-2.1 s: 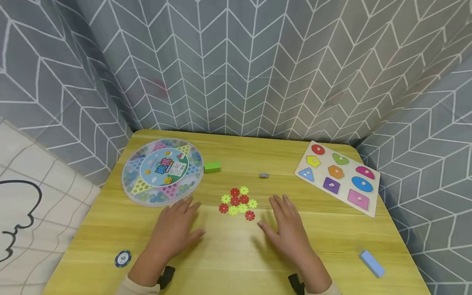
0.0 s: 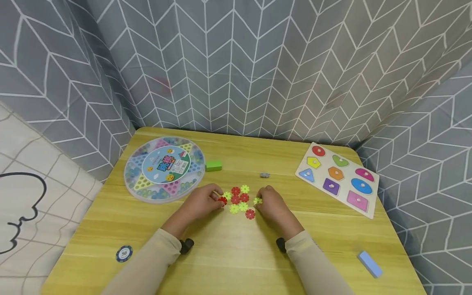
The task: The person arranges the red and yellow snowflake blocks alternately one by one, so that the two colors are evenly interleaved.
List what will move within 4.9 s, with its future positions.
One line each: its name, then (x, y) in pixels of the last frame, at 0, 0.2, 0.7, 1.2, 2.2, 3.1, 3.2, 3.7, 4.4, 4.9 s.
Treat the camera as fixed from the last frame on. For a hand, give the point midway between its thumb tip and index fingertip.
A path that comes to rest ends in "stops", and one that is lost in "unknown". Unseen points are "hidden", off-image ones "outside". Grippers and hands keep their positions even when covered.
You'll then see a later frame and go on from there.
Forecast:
red snowflake block: (223, 200) (220, 201) (196, 221) (188, 238) stops
yellow snowflake block: (257, 201) (258, 200) (234, 209) (207, 235) (198, 238) stops
red snowflake block: (250, 214) (250, 214) (250, 214) (250, 214) (250, 214) (251, 213) (252, 213) (235, 223) (209, 241) (208, 243)
left hand: (221, 201) (217, 202) (194, 222) (188, 240) (183, 242) stops
right hand: (254, 203) (255, 202) (237, 212) (206, 236) (197, 236) (247, 215) (248, 215) (235, 223) (208, 241) (216, 225)

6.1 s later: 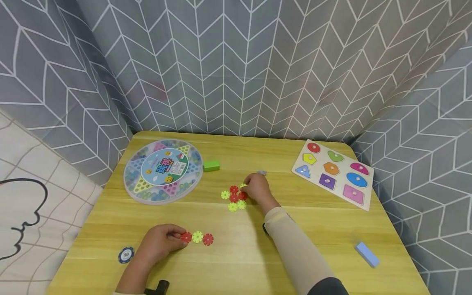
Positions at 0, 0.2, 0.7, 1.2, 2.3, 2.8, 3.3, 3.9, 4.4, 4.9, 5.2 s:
yellow snowflake block: (243, 185) (244, 185) (223, 220) (216, 239) stops
red snowflake block: (243, 196) (243, 196) (243, 196) (243, 196) (243, 196) (243, 195) (247, 191) (240, 231) (230, 238) stops
right hand: (241, 188) (241, 187) (223, 218) (215, 238) (241, 203) (241, 197) (247, 192) (240, 230) (233, 238) (248, 205) (246, 204)

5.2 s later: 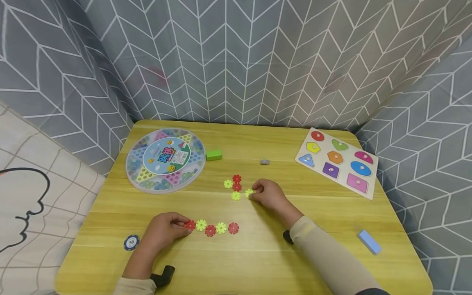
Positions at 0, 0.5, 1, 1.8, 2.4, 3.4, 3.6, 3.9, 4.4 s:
yellow snowflake block: (249, 193) (250, 195) (253, 195) (254, 224) (247, 228) stops
right hand: (249, 194) (249, 198) (253, 195) (255, 224) (252, 215) (235, 178) (236, 180) (237, 176) (237, 176)

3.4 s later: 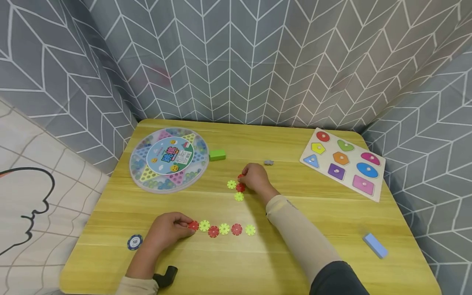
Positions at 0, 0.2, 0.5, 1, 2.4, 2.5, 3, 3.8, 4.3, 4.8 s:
red snowflake block: (240, 178) (241, 177) (242, 174) (243, 173) (247, 172) (249, 172) (271, 192) (264, 227) stops
right hand: (239, 179) (240, 180) (241, 177) (241, 176) (247, 171) (250, 171) (272, 193) (264, 228) (258, 205) (242, 199)

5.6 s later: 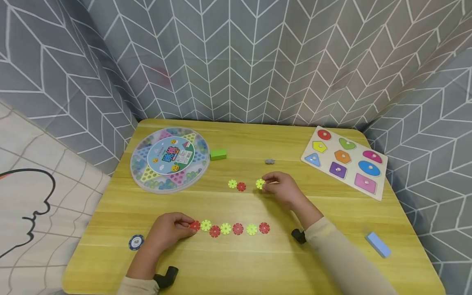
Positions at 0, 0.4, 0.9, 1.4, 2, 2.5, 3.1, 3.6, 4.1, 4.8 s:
yellow snowflake block: (260, 184) (275, 198) (278, 225) stops
red snowflake block: (241, 187) (241, 187) (241, 187) (241, 187) (241, 186) (250, 182) (278, 197) (290, 224) (285, 226) (285, 226)
right hand: (261, 184) (277, 198) (279, 225) (257, 196) (239, 189) (250, 182) (279, 197) (290, 225) (274, 207) (230, 187)

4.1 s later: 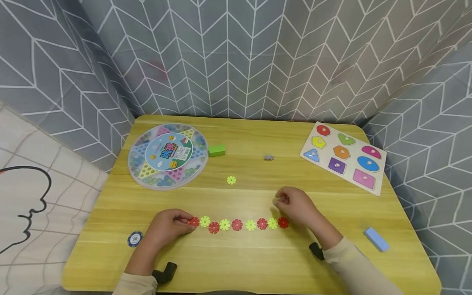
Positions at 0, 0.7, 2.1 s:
yellow snowflake block: (231, 179) (230, 180) (287, 188)
right hand: (273, 204) (229, 183) (288, 185)

